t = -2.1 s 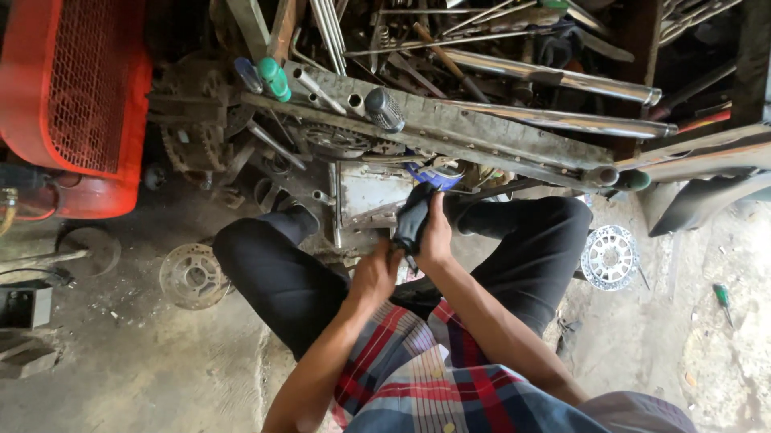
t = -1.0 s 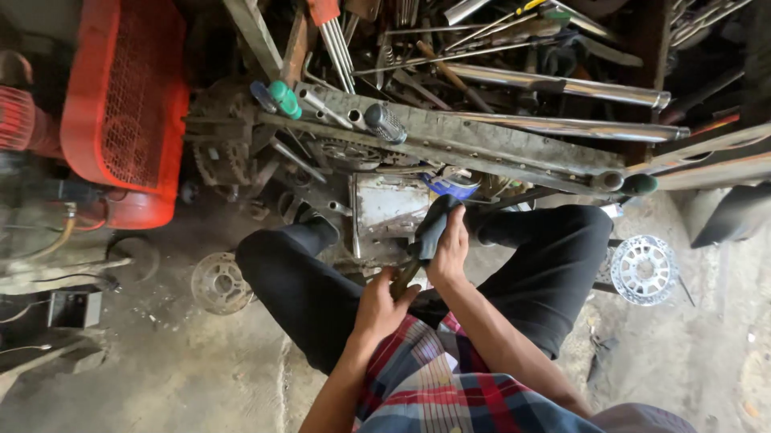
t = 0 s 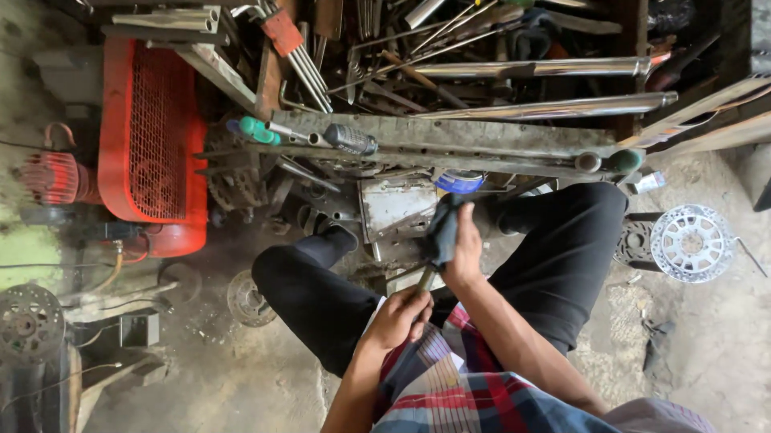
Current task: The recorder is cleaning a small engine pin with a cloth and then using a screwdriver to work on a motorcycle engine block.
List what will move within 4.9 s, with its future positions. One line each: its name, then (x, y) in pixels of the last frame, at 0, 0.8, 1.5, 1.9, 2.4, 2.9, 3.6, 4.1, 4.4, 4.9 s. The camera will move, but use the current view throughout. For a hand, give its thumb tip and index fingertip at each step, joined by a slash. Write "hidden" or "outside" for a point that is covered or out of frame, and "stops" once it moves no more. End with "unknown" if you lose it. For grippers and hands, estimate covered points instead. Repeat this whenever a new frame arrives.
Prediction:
dark cleaning cloth: (442, 231) (437, 256) (502, 237) (416, 260) (447, 257) (412, 270) (416, 289) (423, 289) (419, 277) (421, 291)
screwdriver with olive-green handle: (430, 272) (426, 290) (433, 302) (410, 300) (382, 306) (400, 289) (391, 278) (395, 275) (383, 261) (392, 265)
left hand: (422, 293)/(427, 305) (436, 303)/(435, 290) (420, 326)/(424, 332) (406, 314)/(394, 314) (388, 316)/(378, 308) (394, 301)/(383, 297) (395, 287)/(384, 272) (391, 279)/(384, 259) (389, 261)/(380, 260) (402, 268)/(392, 255)
right hand: (471, 206)/(442, 211) (454, 230)/(426, 244) (537, 206)/(500, 220) (421, 279)/(420, 245) (451, 260)/(456, 252) (417, 293)/(416, 265) (421, 306)/(406, 259) (421, 293)/(416, 269) (416, 283)/(422, 261) (418, 287)/(429, 282)

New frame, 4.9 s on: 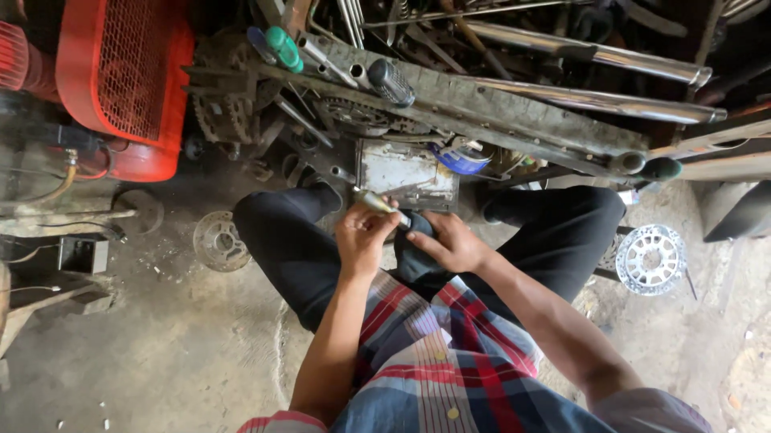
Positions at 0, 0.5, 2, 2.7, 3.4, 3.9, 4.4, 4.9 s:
dark cleaning cloth: (414, 243) (416, 240) (462, 213) (443, 217) (396, 234) (403, 234) (404, 214) (414, 216)
screwdriver with olive-green handle: (389, 210) (370, 201) (381, 199) (434, 237) (387, 251) (383, 250) (396, 229) (394, 232)
left hand: (399, 216)/(391, 201) (375, 197)/(367, 200) (384, 219)/(396, 224) (427, 245)/(425, 249) (389, 252)/(383, 260) (387, 253)/(385, 258) (391, 245)/(388, 244) (385, 243)/(383, 238)
right hand: (412, 239)/(423, 236) (412, 236)/(413, 221) (496, 193)/(465, 186) (463, 200)/(455, 196) (401, 246)/(401, 222) (409, 246)/(403, 221) (420, 196)/(400, 200) (426, 192)/(403, 195)

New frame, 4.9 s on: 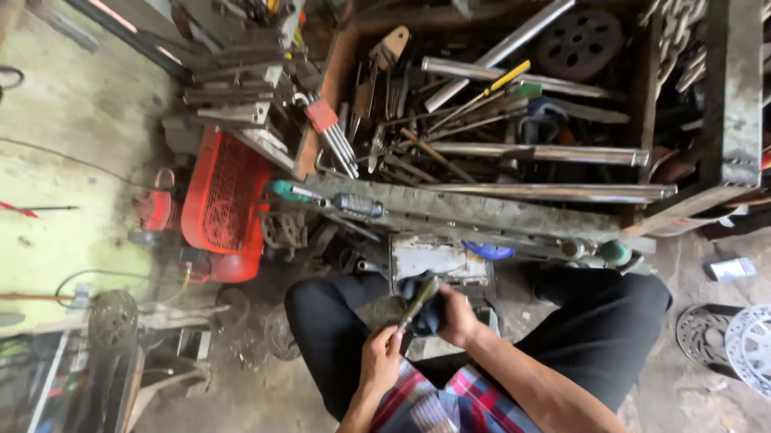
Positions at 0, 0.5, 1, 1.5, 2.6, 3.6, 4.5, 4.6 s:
dark cleaning cloth: (424, 303) (438, 277) (404, 306) (407, 320) (413, 295) (409, 297) (400, 299) (408, 292)
screwdriver with olive-green handle: (407, 319) (401, 307) (389, 320) (387, 324) (378, 302) (386, 290) (357, 281) (351, 278)
left hand: (398, 329)/(398, 325) (391, 327)/(390, 322) (396, 330)/(395, 326) (394, 325)/(387, 325) (371, 298)/(369, 288) (385, 292)/(386, 286) (343, 273)/(342, 264) (335, 270)/(333, 257)
right hand: (435, 280)/(413, 285) (454, 260)/(431, 263) (407, 318)/(403, 291) (405, 336)/(396, 309) (427, 315)/(414, 281) (408, 317)/(408, 285) (400, 315)/(395, 285) (404, 301)/(407, 276)

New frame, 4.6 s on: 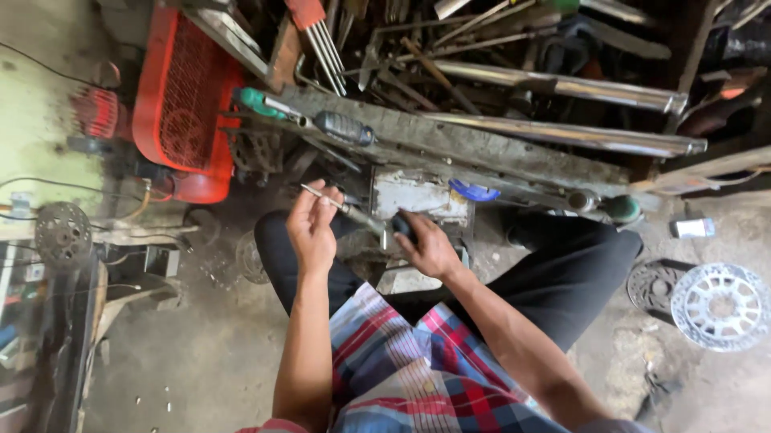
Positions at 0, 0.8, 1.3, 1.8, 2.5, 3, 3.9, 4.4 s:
screwdriver with olive-green handle: (342, 208) (339, 215) (323, 208) (349, 217) (355, 212) (349, 216) (379, 222) (371, 228)
left hand: (324, 198)/(323, 183) (313, 200)/(309, 182) (299, 197)/(293, 186) (325, 201)/(322, 188) (328, 206)/(330, 198) (324, 208)/(325, 200) (384, 218)/(380, 213) (383, 219)/(367, 222)
right hand: (397, 237)/(403, 210) (404, 220)/(408, 214) (398, 233)/(395, 229) (392, 239)/(384, 222) (400, 230)/(401, 200) (395, 237)/(402, 203) (387, 245)/(387, 220) (384, 250)/(386, 226)

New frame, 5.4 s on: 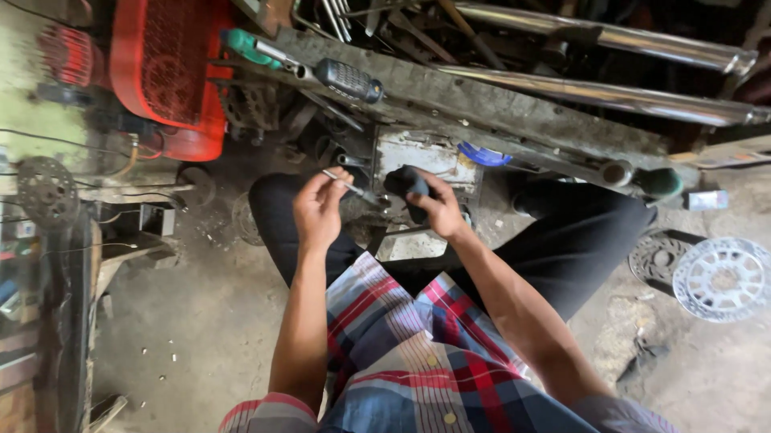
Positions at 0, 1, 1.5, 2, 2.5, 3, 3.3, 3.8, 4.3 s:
dark cleaning cloth: (407, 190) (395, 221) (399, 228) (409, 198) (418, 184) (396, 207) (385, 199) (403, 192) (404, 194)
screwdriver with olive-green handle: (357, 190) (361, 199) (366, 197) (372, 180) (340, 183) (321, 194) (326, 191) (319, 191) (325, 184)
left hand: (340, 183)/(340, 172) (341, 173)/(347, 159) (342, 169)/(347, 152) (344, 175)/(341, 157) (359, 189)/(356, 177) (337, 196)/(329, 184) (346, 197)/(339, 189) (332, 191)/(325, 182) (340, 191)/(334, 179)
right hand: (411, 198)/(408, 173) (391, 232)/(379, 207) (395, 217)/(380, 207) (400, 220)/(399, 171) (421, 176)/(419, 163) (392, 222)/(388, 194) (386, 216)/(384, 183) (395, 204)/(400, 176) (401, 201)/(403, 183)

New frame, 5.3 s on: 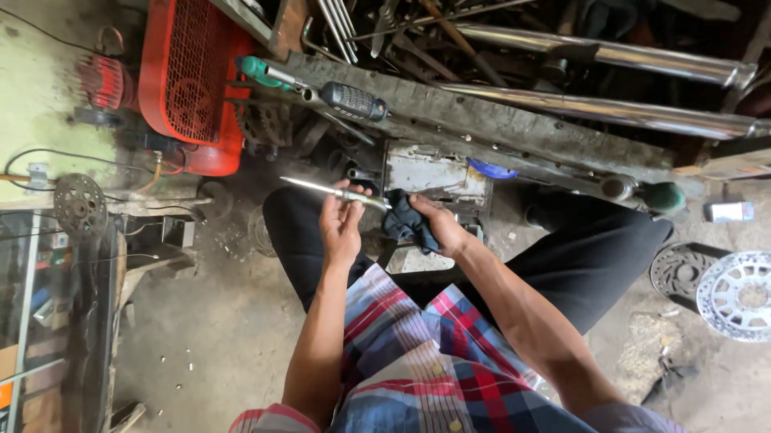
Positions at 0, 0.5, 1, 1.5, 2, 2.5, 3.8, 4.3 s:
dark cleaning cloth: (408, 221) (414, 224) (410, 225) (415, 228) (412, 199) (405, 218) (410, 208) (412, 219)
screwdriver with olive-green handle: (337, 192) (340, 194) (339, 193) (338, 190) (345, 196) (365, 191) (360, 204) (368, 200)
left hand: (358, 202)/(348, 183) (358, 205)/(349, 184) (355, 206)/(349, 182) (351, 201)/(346, 180) (359, 202)/(344, 189) (381, 207)/(370, 191) (373, 201)/(365, 196) (377, 214)/(366, 188)
right hand: (414, 195)/(399, 200) (416, 198)/(402, 208) (414, 205)/(394, 204) (419, 205)/(395, 208) (415, 200)/(415, 180) (402, 220)/(396, 207) (402, 225)/(402, 204) (412, 202)/(400, 194)

